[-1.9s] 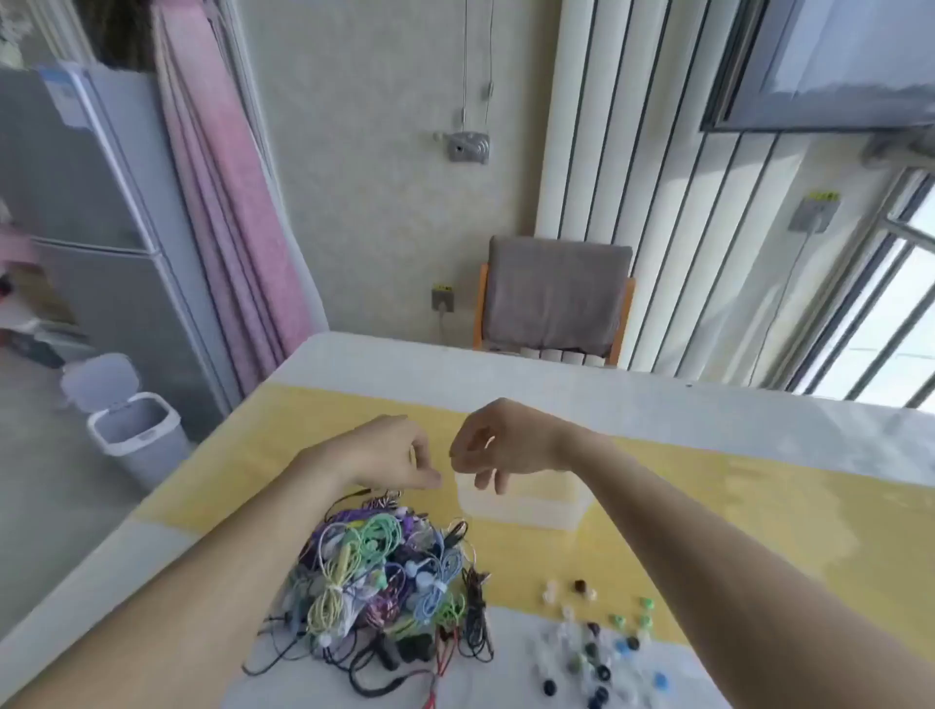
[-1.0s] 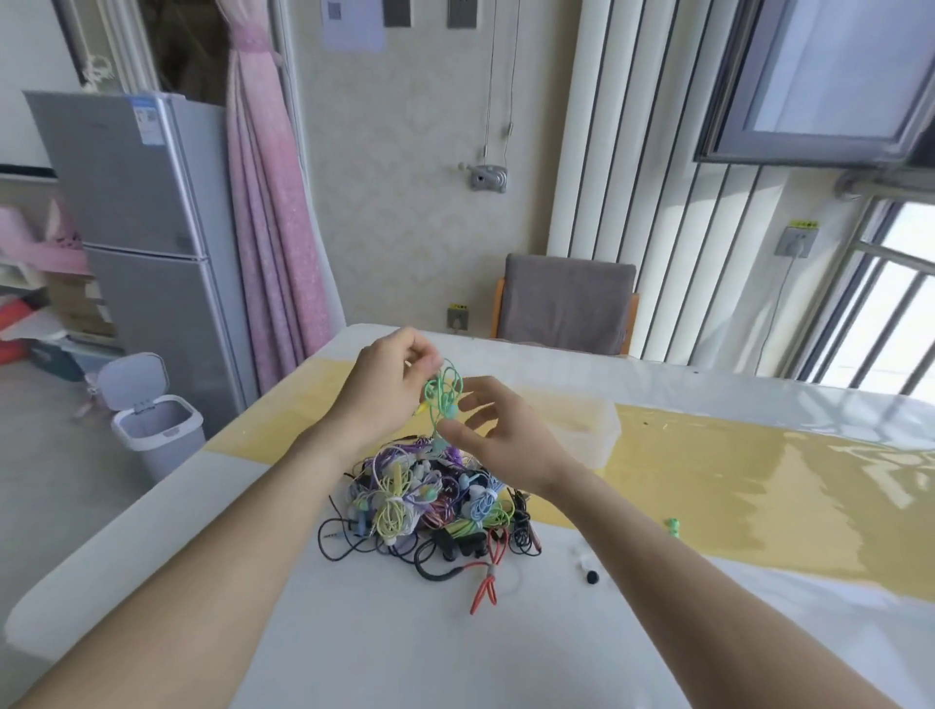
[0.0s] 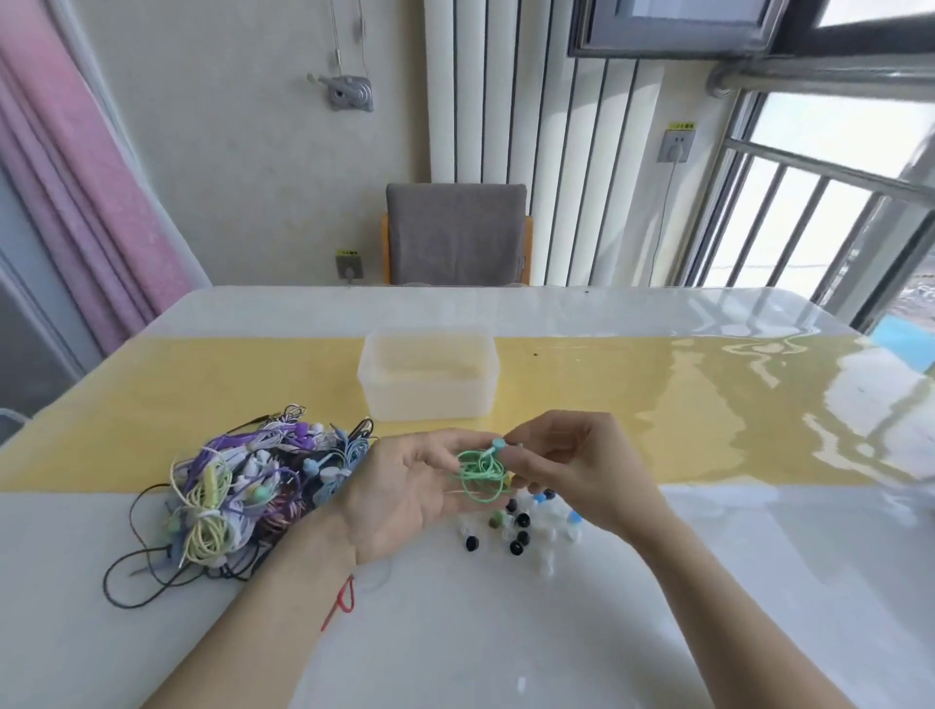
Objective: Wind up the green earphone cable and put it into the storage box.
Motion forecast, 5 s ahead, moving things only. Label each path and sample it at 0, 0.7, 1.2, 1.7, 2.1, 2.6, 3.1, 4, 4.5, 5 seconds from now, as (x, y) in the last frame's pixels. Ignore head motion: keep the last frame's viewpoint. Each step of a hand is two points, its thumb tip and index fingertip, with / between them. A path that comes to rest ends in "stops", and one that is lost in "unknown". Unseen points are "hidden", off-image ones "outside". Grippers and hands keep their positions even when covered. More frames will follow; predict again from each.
green earphones: (481, 472) (455, 489) (430, 477) (430, 486) (427, 481) (429, 492) (425, 510) (420, 512) (422, 507) (422, 491)
translucent white ear tip: (508, 463) (508, 463) (508, 463) (507, 462) (461, 449) (456, 460) (459, 466) (461, 471) (458, 461) (452, 457)
left hand: (466, 470)/(507, 453) (461, 437)/(482, 452) (441, 443)/(460, 441) (438, 450)/(454, 449) (441, 445)/(451, 441) (446, 448)/(454, 450) (449, 461)/(453, 462) (456, 471)/(447, 470) (452, 460)/(441, 463) (439, 453)/(435, 462)
right hand: (502, 453)/(511, 455) (461, 470)/(460, 473) (518, 442)/(505, 438) (510, 453)/(508, 459) (465, 454)/(463, 455) (463, 463)/(457, 462) (465, 469)/(458, 468) (462, 465)/(458, 464) (461, 461)/(464, 461) (450, 468)/(446, 461)

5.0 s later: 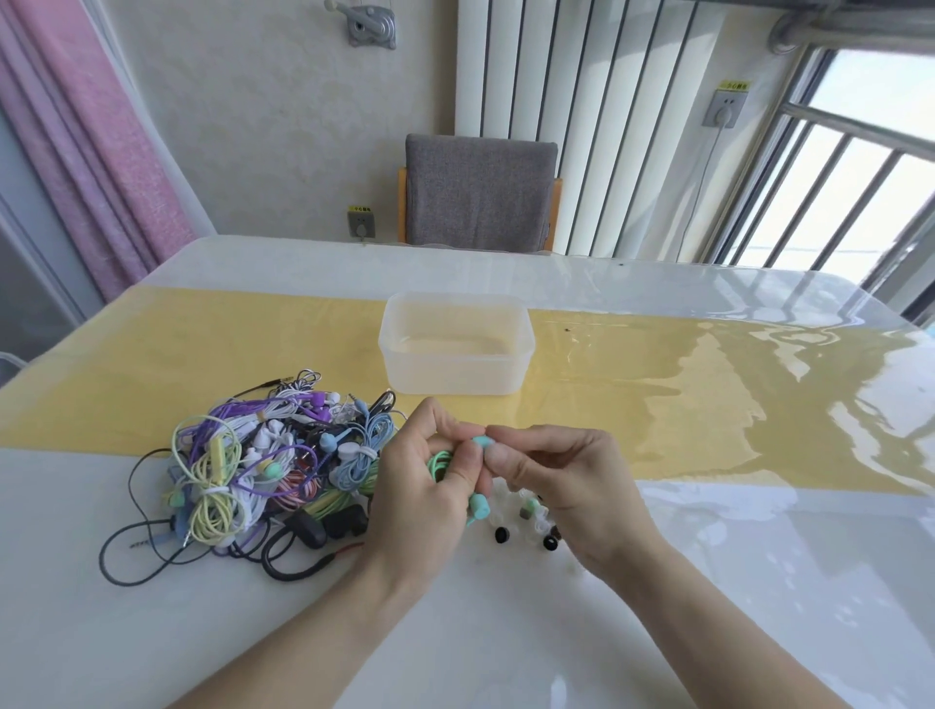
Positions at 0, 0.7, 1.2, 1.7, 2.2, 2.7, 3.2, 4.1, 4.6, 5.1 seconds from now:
green earphones: (456, 479) (464, 472) (463, 485) (464, 487) (457, 505) (460, 474) (468, 505) (461, 496) (468, 501) (471, 502)
left hand: (473, 436)/(470, 448) (479, 433)/(484, 436) (483, 440)/(486, 443) (483, 441)/(484, 446) (490, 455)/(483, 452) (491, 440)/(489, 446) (509, 455)/(503, 462) (494, 438)/(511, 438) (497, 439)/(515, 440) (503, 440)/(521, 441)
right hand: (489, 456)/(481, 446) (508, 445)/(506, 428) (512, 447)/(504, 448) (513, 446)/(502, 451) (503, 446)/(495, 449) (504, 446)/(495, 446) (507, 451)/(501, 457) (502, 451)/(494, 455) (512, 442)/(503, 446) (520, 447)/(508, 449)

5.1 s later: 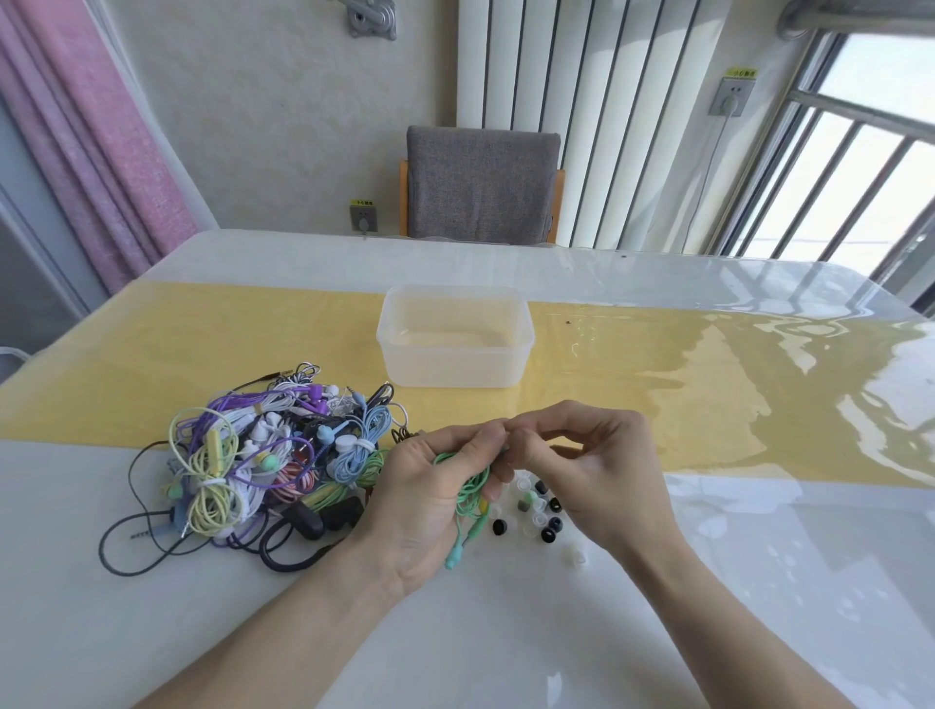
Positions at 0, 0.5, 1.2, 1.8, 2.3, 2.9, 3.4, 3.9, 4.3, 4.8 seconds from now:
green earphones: (467, 494) (468, 495) (447, 464) (445, 462) (448, 466) (448, 455) (449, 476) (501, 500) (499, 501) (496, 493)
left hand: (500, 432)/(519, 433) (498, 439)/(516, 426) (502, 444)/(496, 433) (500, 441)/(496, 427) (503, 444)/(499, 434) (492, 448)/(494, 439) (502, 447)/(508, 431) (492, 436)/(519, 419) (484, 436)/(497, 403) (486, 441)/(497, 429)
right hand: (516, 440)/(504, 441) (519, 437)/(509, 434) (511, 446)/(499, 446) (516, 442)/(497, 439) (514, 444)/(504, 445) (507, 456)/(496, 450) (516, 448)/(504, 444) (509, 444)/(511, 437) (504, 451)/(499, 438) (510, 440)/(499, 432)

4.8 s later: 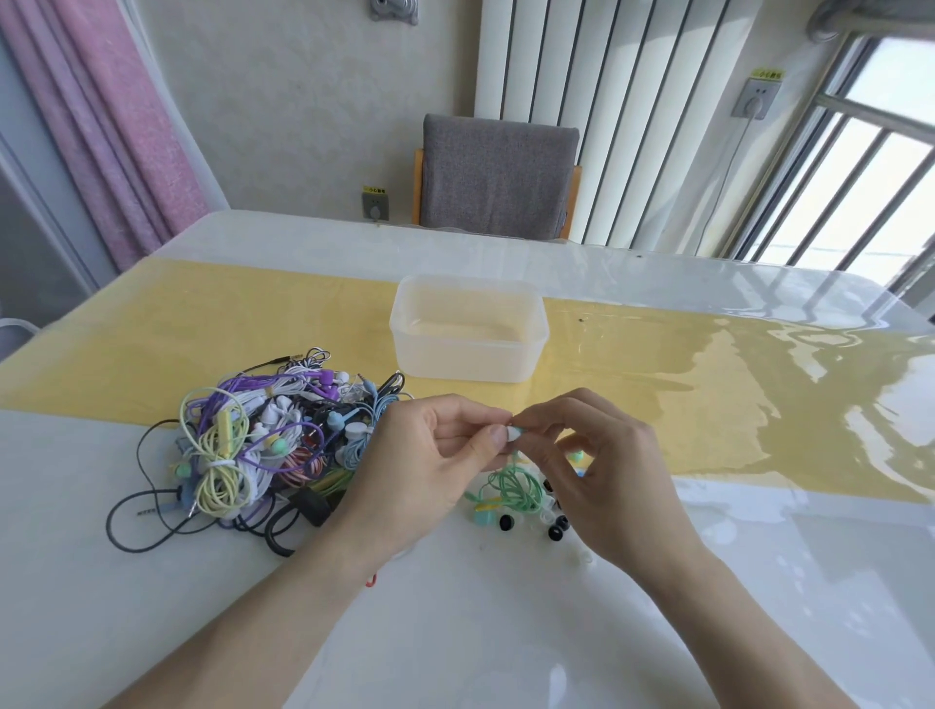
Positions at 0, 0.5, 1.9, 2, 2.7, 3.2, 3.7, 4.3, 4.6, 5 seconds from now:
green earphones: (507, 488) (506, 496) (514, 495) (514, 495) (514, 485) (508, 498) (498, 506) (492, 507) stops
left hand: (499, 435)/(510, 423) (497, 433)/(509, 432) (505, 439)/(518, 421) (506, 438)/(518, 419) (496, 423)/(517, 411) (509, 428)/(503, 424) (515, 433)/(518, 404) (511, 440)/(514, 419) (485, 436)/(503, 425) (492, 436)/(505, 426)
right hand: (523, 435)/(513, 427) (525, 438)/(524, 434) (518, 440)/(521, 428) (519, 438)/(520, 428) (516, 416)/(518, 402) (515, 437)/(510, 433) (520, 435)/(494, 415) (519, 432)/(511, 423) (517, 438)/(501, 434) (525, 438)/(500, 437)

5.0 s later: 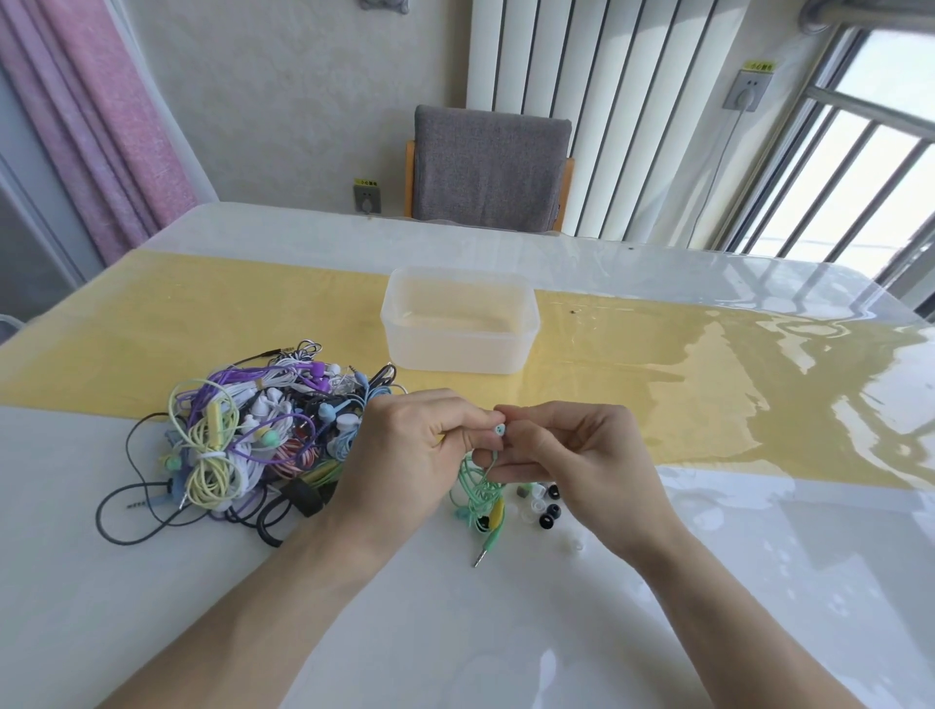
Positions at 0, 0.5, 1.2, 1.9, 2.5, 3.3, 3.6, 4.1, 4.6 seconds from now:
green earphones: (479, 496) (481, 495) (480, 488) (493, 475) (499, 476) (494, 351) (473, 375) (436, 406) (438, 434)
translucent white ear tip: (500, 430) (500, 431) (498, 410) (504, 411) (504, 414) (527, 290) (501, 343) hidden hidden
left hand: (483, 427)/(497, 416) (491, 429)/(498, 418) (497, 413)/(500, 393) (498, 415)/(503, 400) (497, 417)/(501, 402) (493, 391)/(525, 348) (424, 375)/(431, 355) (428, 332)/(437, 338) (468, 373)/(469, 379)
right hand: (516, 428)/(491, 428) (514, 428)/(494, 432) (515, 417)/(493, 407) (521, 428)/(509, 414) (518, 426)/(511, 422) (534, 296)/(529, 302) (508, 346)/(501, 340) (469, 419)/(467, 409) (508, 421)/(493, 421)

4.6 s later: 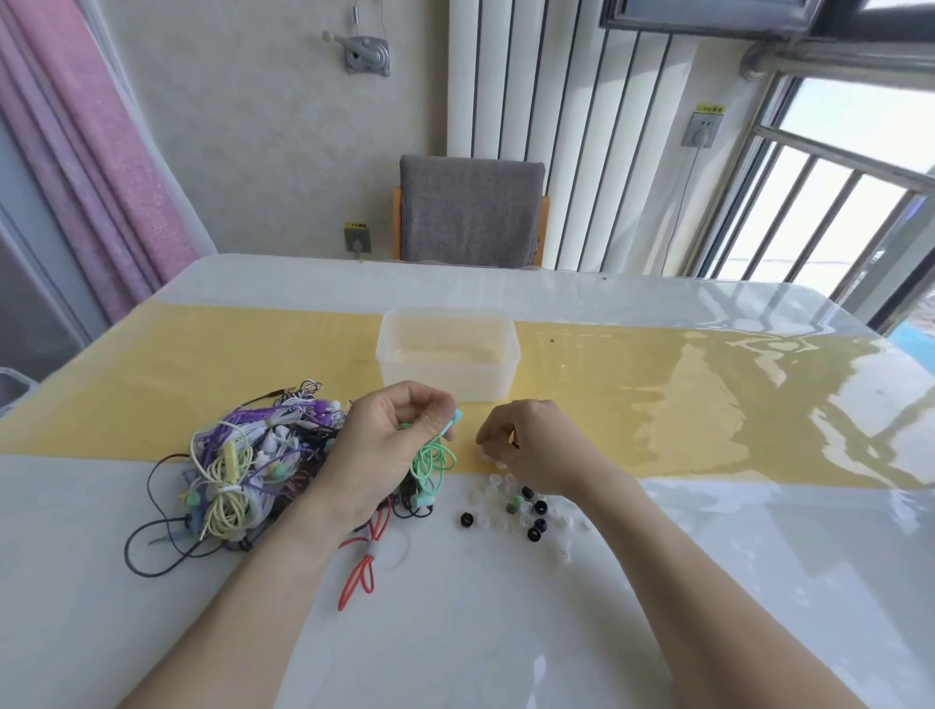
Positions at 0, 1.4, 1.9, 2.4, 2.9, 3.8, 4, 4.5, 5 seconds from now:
green earphones: (431, 459) (448, 480) (448, 482) (441, 487) (441, 496) (448, 482) (453, 480) (453, 426) (448, 313)
translucent white ear tip: (485, 453) (476, 424) (472, 427) (473, 434) (472, 441) (468, 424) (468, 426) hidden hidden
left hand: (455, 402)/(456, 408) (464, 419)/(469, 421) (458, 423)/(464, 423) (460, 426)/(463, 431) (460, 436)/(457, 440) (454, 424)/(451, 424) (460, 424)/(459, 427) (424, 386)/(443, 374) (376, 335)/(394, 311)
right hand: (495, 444)/(482, 446) (479, 439)/(481, 430) (485, 431)/(478, 428) (481, 440)/(477, 433) (476, 444)/(469, 444) (474, 436)/(474, 425) (476, 435)/(475, 433) (425, 462)/(453, 375) (450, 304)/(444, 302)

